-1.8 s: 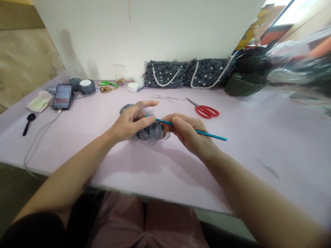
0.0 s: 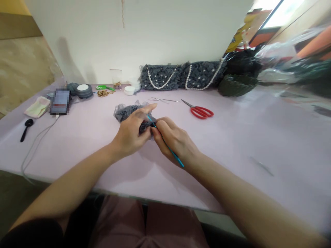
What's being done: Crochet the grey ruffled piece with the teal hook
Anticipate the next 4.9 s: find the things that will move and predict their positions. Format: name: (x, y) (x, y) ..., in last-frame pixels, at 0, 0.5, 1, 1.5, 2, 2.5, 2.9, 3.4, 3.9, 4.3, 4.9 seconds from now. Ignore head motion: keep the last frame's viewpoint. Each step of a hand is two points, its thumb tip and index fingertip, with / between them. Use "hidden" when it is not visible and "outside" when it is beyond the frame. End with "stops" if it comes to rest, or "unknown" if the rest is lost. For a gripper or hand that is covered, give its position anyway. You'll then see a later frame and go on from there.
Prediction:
teal crochet hook: (166, 142) (177, 139) (169, 142) (170, 139) (180, 141) (175, 135) (170, 137) (173, 138) (175, 138) (172, 142) (176, 139)
grey ruffled crochet piece: (137, 118) (137, 134) (138, 130) (139, 139) (136, 134) (142, 140) (141, 139) (147, 146) (144, 145) (141, 145) (134, 141)
left hand: (147, 126)/(155, 110) (143, 128)/(148, 111) (143, 126)/(143, 106) (148, 128)/(151, 113) (138, 128)/(146, 112) (149, 133)/(158, 121) (152, 129)/(152, 111) (159, 133)/(157, 108) (155, 135)/(152, 103) (152, 138)/(150, 102) (143, 135)/(145, 99)
right hand: (154, 129)/(156, 136) (159, 131)/(158, 139) (153, 132)/(158, 140) (156, 132)/(162, 141) (158, 132)/(152, 135) (157, 126)/(166, 140) (154, 128)/(166, 140) (159, 130)/(166, 140) (159, 131)/(166, 143) (156, 135)/(165, 145) (158, 133)/(166, 143)

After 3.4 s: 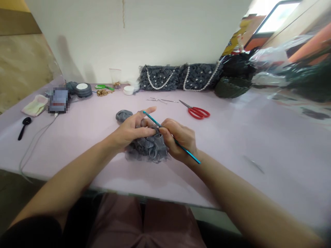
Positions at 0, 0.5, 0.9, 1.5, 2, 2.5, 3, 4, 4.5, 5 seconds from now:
teal crochet hook: (172, 137) (174, 137) (171, 140) (175, 138) (178, 139) (180, 134) (171, 133) (169, 131) (171, 133) (171, 133)
grey ruffled crochet piece: (147, 145) (144, 144) (141, 143) (134, 140) (127, 141) (124, 144) (144, 139) (142, 132) (139, 131) (144, 133)
left hand: (158, 131)/(157, 108) (154, 134)/(152, 102) (152, 137)/(150, 102) (143, 134)/(145, 99) (135, 135)/(148, 116) (132, 140)/(142, 132) (153, 132)/(153, 125) (151, 129)/(143, 100) (136, 105)/(139, 99) (146, 99)/(150, 112)
right hand: (159, 128)/(165, 139) (158, 130)/(165, 141) (156, 134)/(164, 144) (158, 132)/(165, 142) (158, 134)/(165, 144) (159, 129)/(166, 147) (157, 122)/(155, 132) (154, 118)/(158, 133) (156, 120)/(159, 134) (158, 122)/(156, 132)

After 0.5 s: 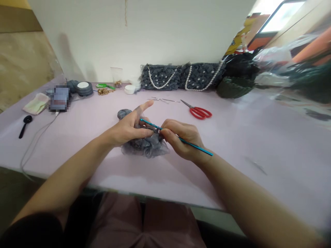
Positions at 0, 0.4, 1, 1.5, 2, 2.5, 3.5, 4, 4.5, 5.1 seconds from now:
teal crochet hook: (176, 137) (174, 140) (177, 138) (180, 140) (183, 135) (173, 133) (171, 131) (173, 133) (174, 133) (174, 138)
grey ruffled crochet piece: (145, 143) (143, 143) (135, 140) (128, 140) (126, 144) (145, 139) (143, 132) (141, 131) (145, 132) (144, 137)
left hand: (156, 134)/(154, 102) (154, 137)/(152, 101) (145, 134)/(147, 98) (136, 135)/(150, 116) (133, 139)/(143, 132) (154, 132)/(155, 125) (152, 129)/(144, 100) (137, 104)/(141, 98) (148, 99)/(152, 111) (162, 132)/(165, 130)
right hand: (160, 130)/(167, 141) (158, 134)/(166, 144) (160, 132)/(166, 141) (160, 134)/(167, 144) (161, 129)/(168, 147) (159, 122)/(156, 131) (156, 117)/(159, 133) (158, 119)/(161, 134) (160, 122)/(158, 132) (163, 128)/(158, 137)

